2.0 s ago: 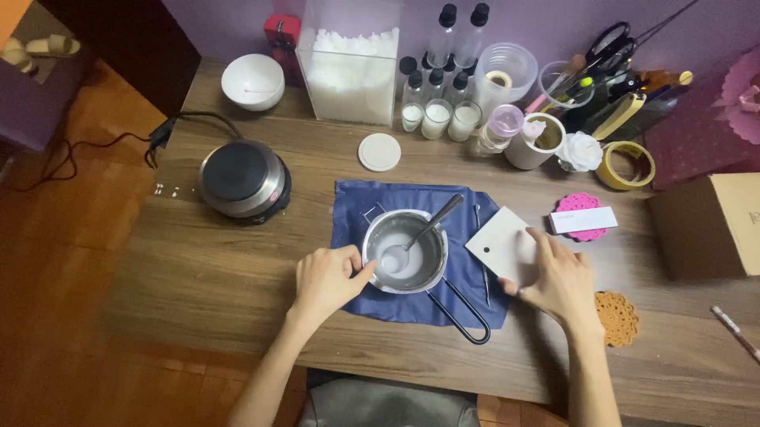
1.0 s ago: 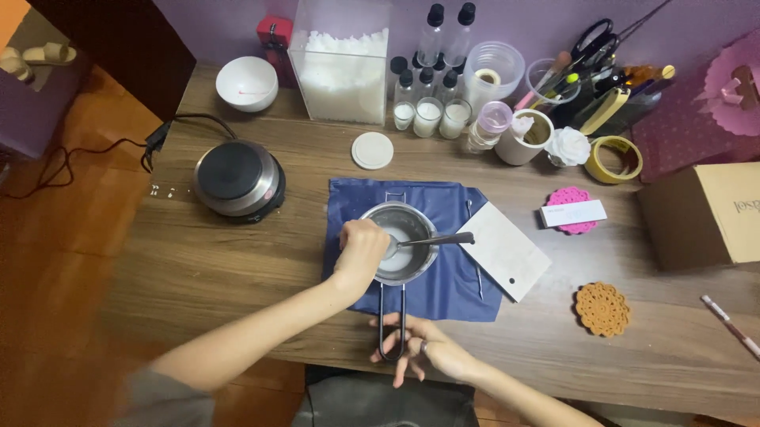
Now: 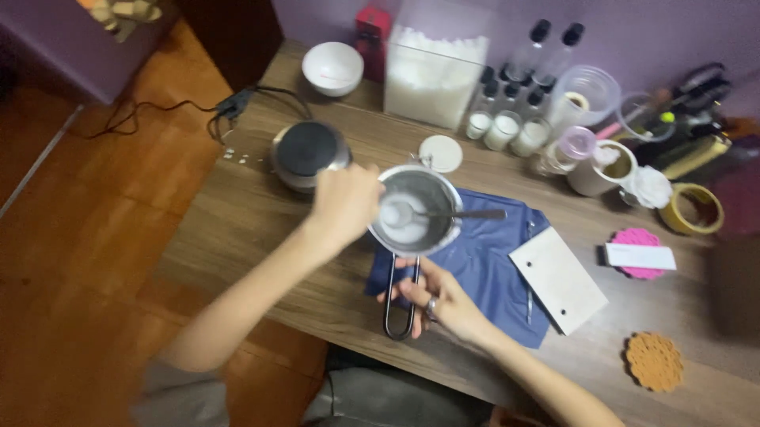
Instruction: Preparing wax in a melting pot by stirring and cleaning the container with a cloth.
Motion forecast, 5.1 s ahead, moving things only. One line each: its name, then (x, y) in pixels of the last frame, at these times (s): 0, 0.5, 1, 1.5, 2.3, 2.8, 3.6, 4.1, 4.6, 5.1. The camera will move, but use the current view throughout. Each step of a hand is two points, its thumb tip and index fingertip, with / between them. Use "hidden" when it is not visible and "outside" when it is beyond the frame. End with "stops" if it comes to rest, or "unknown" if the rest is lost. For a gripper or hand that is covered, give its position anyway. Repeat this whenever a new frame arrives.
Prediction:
steel melting pot with black handle: (414, 210) (327, 152) (304, 126) (294, 128) stops
left hand: (373, 186)/(367, 187) (271, 138)/(280, 141) (260, 115)/(256, 128) (316, 216)/(255, 167) (319, 206)/(250, 165) (323, 207)/(261, 169) (319, 209)/(259, 169) (319, 210)/(259, 171) (324, 205)/(262, 168) (239, 137)/(237, 137)
right hand: (401, 285)/(392, 263) (319, 220)/(309, 202) (311, 176)/(302, 169) (335, 180)/(316, 204) (360, 178)/(343, 190) (352, 189)/(337, 198) (351, 194)/(337, 200) (355, 193)/(339, 199) (345, 202)/(329, 209) (373, 186)/(360, 184)

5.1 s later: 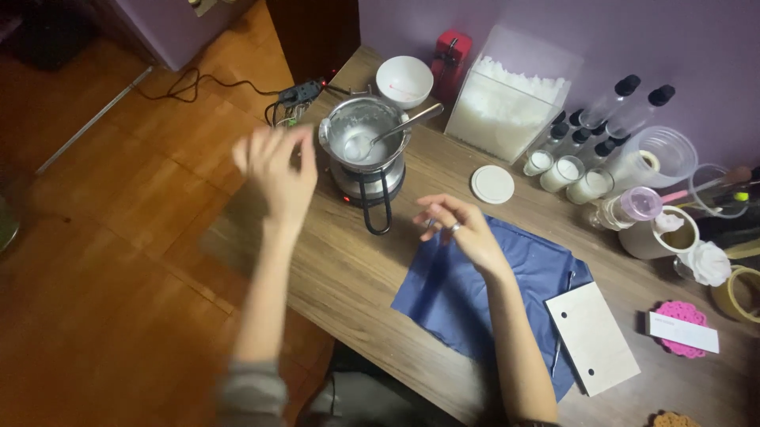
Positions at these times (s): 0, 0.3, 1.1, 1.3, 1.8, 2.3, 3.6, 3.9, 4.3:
left hand: (314, 135)/(312, 135) (338, 126)/(328, 118) (325, 103)/(327, 110) (318, 118)/(312, 119) (315, 123)/(321, 124) (312, 129)/(319, 120) (311, 128)/(319, 116) (315, 131)/(318, 122) (307, 120)/(310, 123)
right hand: (430, 206)/(416, 201) (438, 211)/(423, 207) (438, 211)/(426, 205) (443, 199)/(443, 192) (347, 119)/(347, 122) (330, 119)/(337, 128) (329, 128)/(334, 134) (342, 126)/(350, 129) (356, 140)/(356, 137)

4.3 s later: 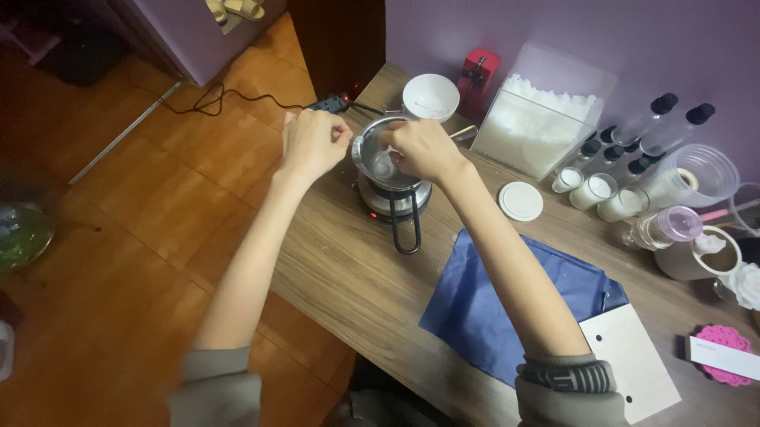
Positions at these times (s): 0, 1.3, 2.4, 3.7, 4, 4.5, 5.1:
left hand: (347, 135)/(349, 138) (355, 144)/(359, 149) (357, 146)/(357, 144) (362, 141)/(357, 134) (362, 141)/(355, 134) (365, 127)/(368, 133) (358, 126)/(360, 127)
right hand: (394, 154)/(394, 152) (370, 145)/(369, 142) (374, 146)/(372, 138) (394, 143)/(387, 122) stops

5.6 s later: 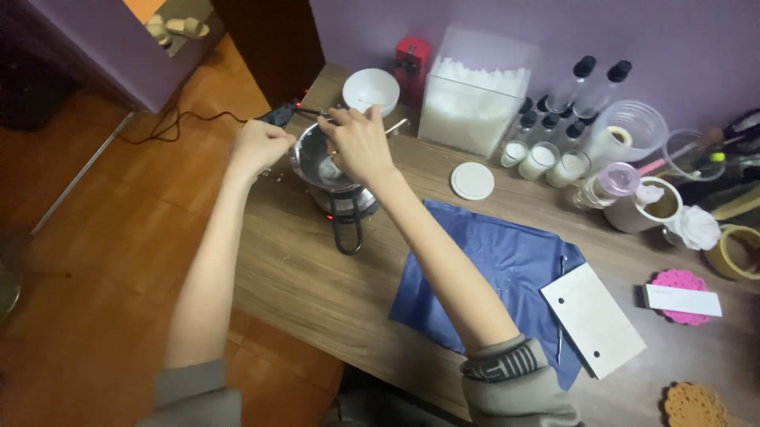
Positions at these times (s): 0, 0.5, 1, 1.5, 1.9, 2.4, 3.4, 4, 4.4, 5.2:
thin metal scraping tool: (560, 308) (560, 308) (564, 310) (556, 311) (554, 322) (503, 298) hidden (329, 180) (327, 179) (334, 177)
pale wooden board with two holes: (593, 320) (593, 320) (593, 320) (580, 309) (584, 313) (598, 306) stops
left hand: (296, 141)/(297, 142) (295, 133)/(280, 141) (348, 153)/(345, 158) (437, 182)/(432, 176) (511, 309)/(513, 292) (511, 326)/(489, 318) (394, 335)/(398, 333) (274, 146)/(279, 151) (278, 152)/(281, 149) (284, 152)/(291, 149)
right hand: (331, 143)/(319, 124) (387, 193)/(398, 187) (567, 332)/(590, 353) (546, 334)/(554, 337) (539, 341)/(550, 345) (505, 327)/(498, 328) (472, 199)/(478, 211) (316, 176)/(313, 173) (316, 172)/(309, 170) (320, 172)/(317, 174)

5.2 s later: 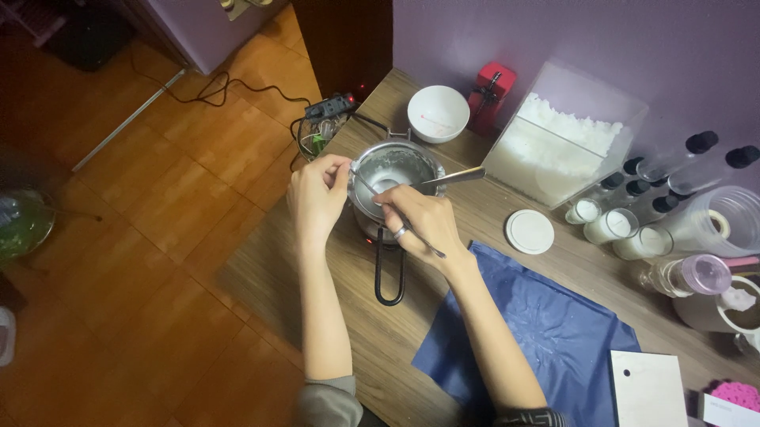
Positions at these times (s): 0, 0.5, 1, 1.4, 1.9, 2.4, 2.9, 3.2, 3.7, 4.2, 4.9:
thin metal scraping tool: (399, 215) (399, 214) (398, 214) (401, 209) (426, 200) (423, 185) (419, 183) (421, 182) (422, 183) (419, 186) (414, 195)
left hand: (345, 168)/(352, 165) (345, 170)/(351, 171) (348, 172)/(347, 177) (348, 174)/(345, 181) (350, 169)/(349, 166) (350, 165)/(356, 160) (351, 167)/(355, 162) (351, 166)/(352, 163) (354, 161)/(349, 170) (354, 161)/(350, 169) (355, 162)/(358, 163)
right hand: (384, 205)/(378, 204) (385, 206)/(379, 205) (384, 203)/(379, 203) (394, 201)/(385, 197) (404, 189)/(407, 183) (413, 179)/(407, 174) (414, 179)/(409, 178) (415, 178)/(410, 174) (416, 179)/(410, 176) (416, 179)/(406, 179) (406, 182)/(395, 186)

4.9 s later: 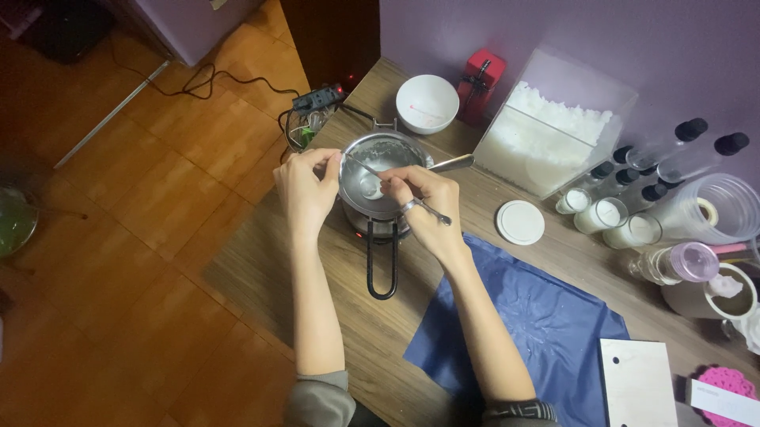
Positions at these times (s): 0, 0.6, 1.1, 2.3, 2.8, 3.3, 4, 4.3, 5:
thin metal scraping tool: (400, 190) (398, 193) (397, 194) (393, 198) (398, 201) (397, 205) stops
right hand: (392, 176)/(381, 180) (391, 179)/(379, 183) (388, 183)/(377, 188) (385, 187)/(372, 192) (386, 185)/(374, 187) (385, 192)/(374, 194) stops

